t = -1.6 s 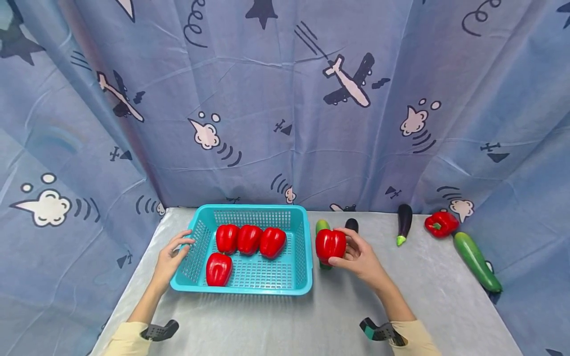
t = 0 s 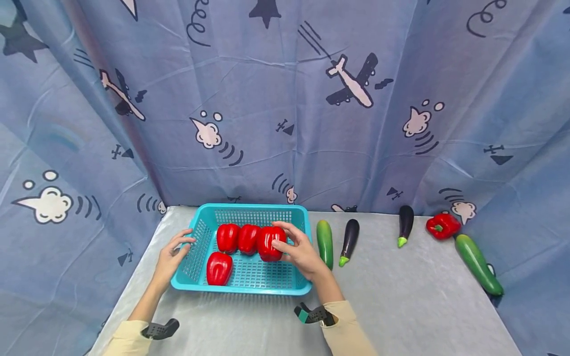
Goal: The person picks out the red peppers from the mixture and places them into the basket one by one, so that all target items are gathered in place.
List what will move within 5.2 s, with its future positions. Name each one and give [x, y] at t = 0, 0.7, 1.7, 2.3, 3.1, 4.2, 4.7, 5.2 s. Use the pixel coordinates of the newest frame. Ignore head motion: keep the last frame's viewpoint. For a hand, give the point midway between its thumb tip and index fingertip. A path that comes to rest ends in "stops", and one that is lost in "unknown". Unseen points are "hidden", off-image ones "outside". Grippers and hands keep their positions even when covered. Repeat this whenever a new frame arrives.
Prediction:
red bell pepper: [272, 243] [261, 249] [246, 262] [246, 266] [246, 271] stops
right hand: [283, 232] [271, 238] [252, 254] [253, 258] [254, 263] [257, 263] [257, 262] [260, 257]

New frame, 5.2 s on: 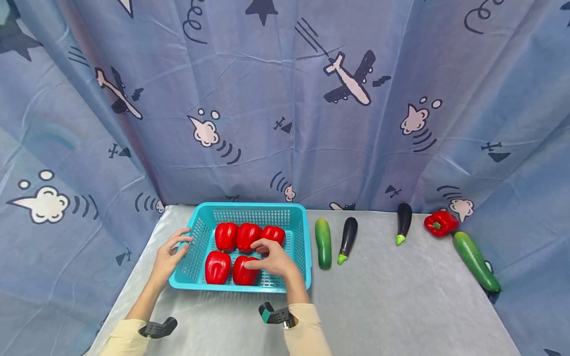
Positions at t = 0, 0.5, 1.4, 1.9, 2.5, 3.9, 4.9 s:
right hand: [258, 255] [276, 244] [361, 252] [400, 262] [431, 244] [456, 219] [454, 217]

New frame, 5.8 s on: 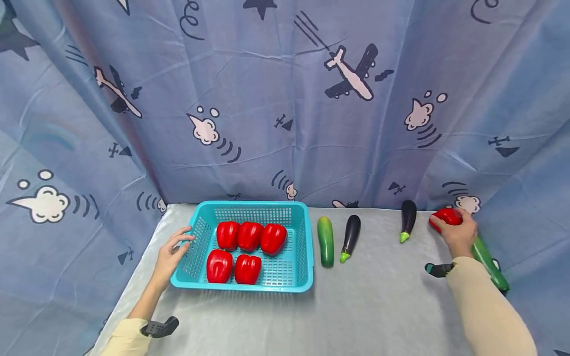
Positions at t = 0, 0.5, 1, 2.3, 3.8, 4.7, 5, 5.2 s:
red bell pepper: [446, 220] [445, 220] [444, 220] [442, 221] [439, 223] [404, 230] [386, 230] [378, 230]
right hand: [456, 213] [453, 213] [453, 213] [454, 213] [452, 215] [419, 223] [404, 223] [395, 223]

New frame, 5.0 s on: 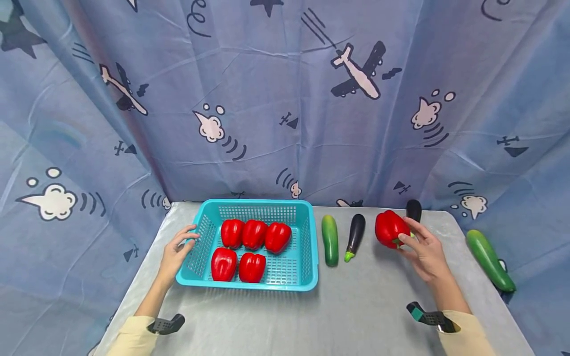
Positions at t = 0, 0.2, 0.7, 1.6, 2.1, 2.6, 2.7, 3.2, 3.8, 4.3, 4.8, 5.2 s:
red bell pepper: [392, 229] [384, 229] [360, 229] [324, 235] [323, 242] [316, 245] [314, 242] [297, 242] [279, 241] [284, 239] [283, 243] [282, 248]
right hand: [410, 222] [401, 223] [379, 223] [341, 226] [340, 233] [330, 232] [327, 230] [305, 227] [294, 229] [291, 232] [290, 240] [288, 241]

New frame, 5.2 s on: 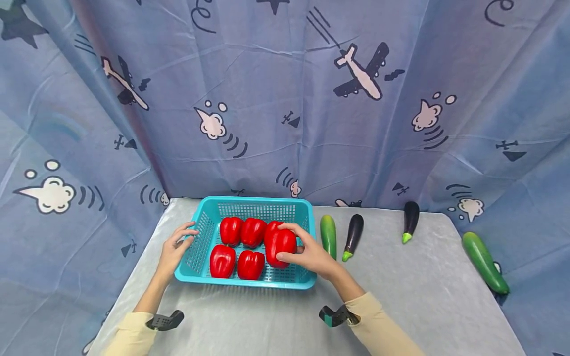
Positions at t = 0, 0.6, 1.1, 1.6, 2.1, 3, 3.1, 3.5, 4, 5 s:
red bell pepper: [281, 247] [275, 254] [271, 258] [272, 259] [274, 257] [276, 263] stops
right hand: [288, 240] [281, 248] [277, 252] [280, 252] [281, 251] [284, 257] [284, 257] [286, 259] [284, 256] [284, 252]

